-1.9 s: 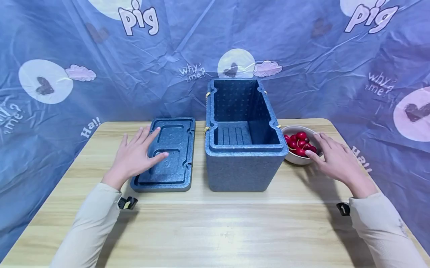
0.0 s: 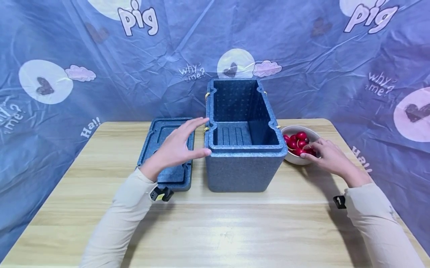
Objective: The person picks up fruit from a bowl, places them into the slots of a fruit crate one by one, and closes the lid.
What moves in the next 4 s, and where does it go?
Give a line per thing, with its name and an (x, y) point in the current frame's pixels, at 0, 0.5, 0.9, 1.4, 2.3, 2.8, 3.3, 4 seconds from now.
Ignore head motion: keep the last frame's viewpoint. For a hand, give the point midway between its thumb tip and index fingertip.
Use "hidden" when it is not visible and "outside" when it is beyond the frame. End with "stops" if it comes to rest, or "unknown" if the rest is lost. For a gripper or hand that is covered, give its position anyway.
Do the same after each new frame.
red cherry with stem: hidden hidden (305, 148) (303, 149) (302, 134) (294, 122) (281, 116) (261, 119)
right hand: (310, 154) (309, 154) (310, 154) (312, 151) (313, 133) (305, 122) (291, 115) (268, 118)

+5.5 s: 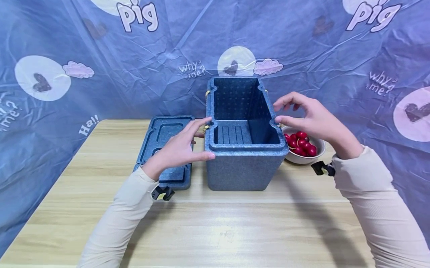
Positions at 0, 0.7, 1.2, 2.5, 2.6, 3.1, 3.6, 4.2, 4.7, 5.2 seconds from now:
red cherry with stem: (312, 150) (312, 150) (312, 150) (312, 150) (312, 150) (311, 150) (315, 136) (305, 109) (296, 93) (274, 88)
right hand: (282, 113) (317, 111) (322, 128) (318, 149) (318, 150) (317, 151) (321, 135) (313, 107) (303, 91) (282, 86)

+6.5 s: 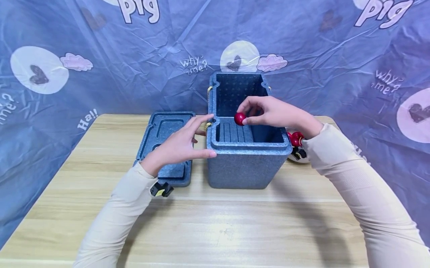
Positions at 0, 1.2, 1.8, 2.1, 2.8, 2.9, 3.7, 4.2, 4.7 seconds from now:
red cherry with stem: (241, 118) hidden (222, 141) stops
right hand: (246, 118) (246, 119) (282, 98) (301, 104) (310, 127) (309, 132) (307, 145) (312, 142) (312, 143)

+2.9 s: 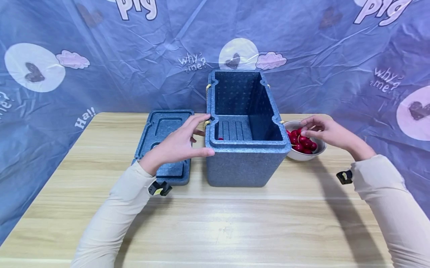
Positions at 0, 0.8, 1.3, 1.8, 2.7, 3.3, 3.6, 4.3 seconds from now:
red cherry with stem: (308, 144) hidden hidden (307, 142) (311, 139) (318, 127) (317, 118) (306, 93)
right hand: (308, 130) (306, 143) (311, 140) (311, 142) (316, 140) (326, 126) (326, 117) (315, 92)

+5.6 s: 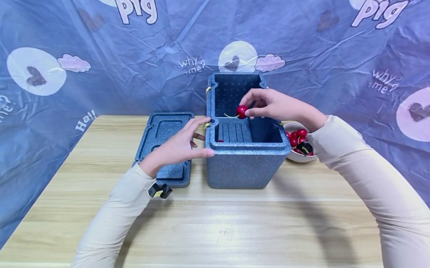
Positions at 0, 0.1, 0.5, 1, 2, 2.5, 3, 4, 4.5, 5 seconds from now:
red cherry with stem: (242, 112) (241, 114) (239, 119) (237, 125) hidden hidden hidden hidden hidden hidden
right hand: (250, 108) (248, 110) (245, 117) (243, 125) (244, 123) (259, 104) (288, 85) (305, 128) (304, 139) (301, 143)

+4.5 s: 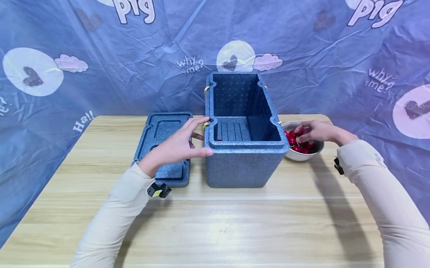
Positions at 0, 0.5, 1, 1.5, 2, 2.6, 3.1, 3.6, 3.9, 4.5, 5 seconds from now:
red cherry with stem: (292, 141) (292, 141) (292, 140) (293, 138) (300, 128) (303, 99) (294, 88) (265, 91) (253, 94) (241, 101) (236, 110)
right hand: (302, 137) (299, 141) (298, 143) (300, 141) (308, 127) (313, 101) (304, 89) (273, 91) (259, 94) (247, 101) (242, 109)

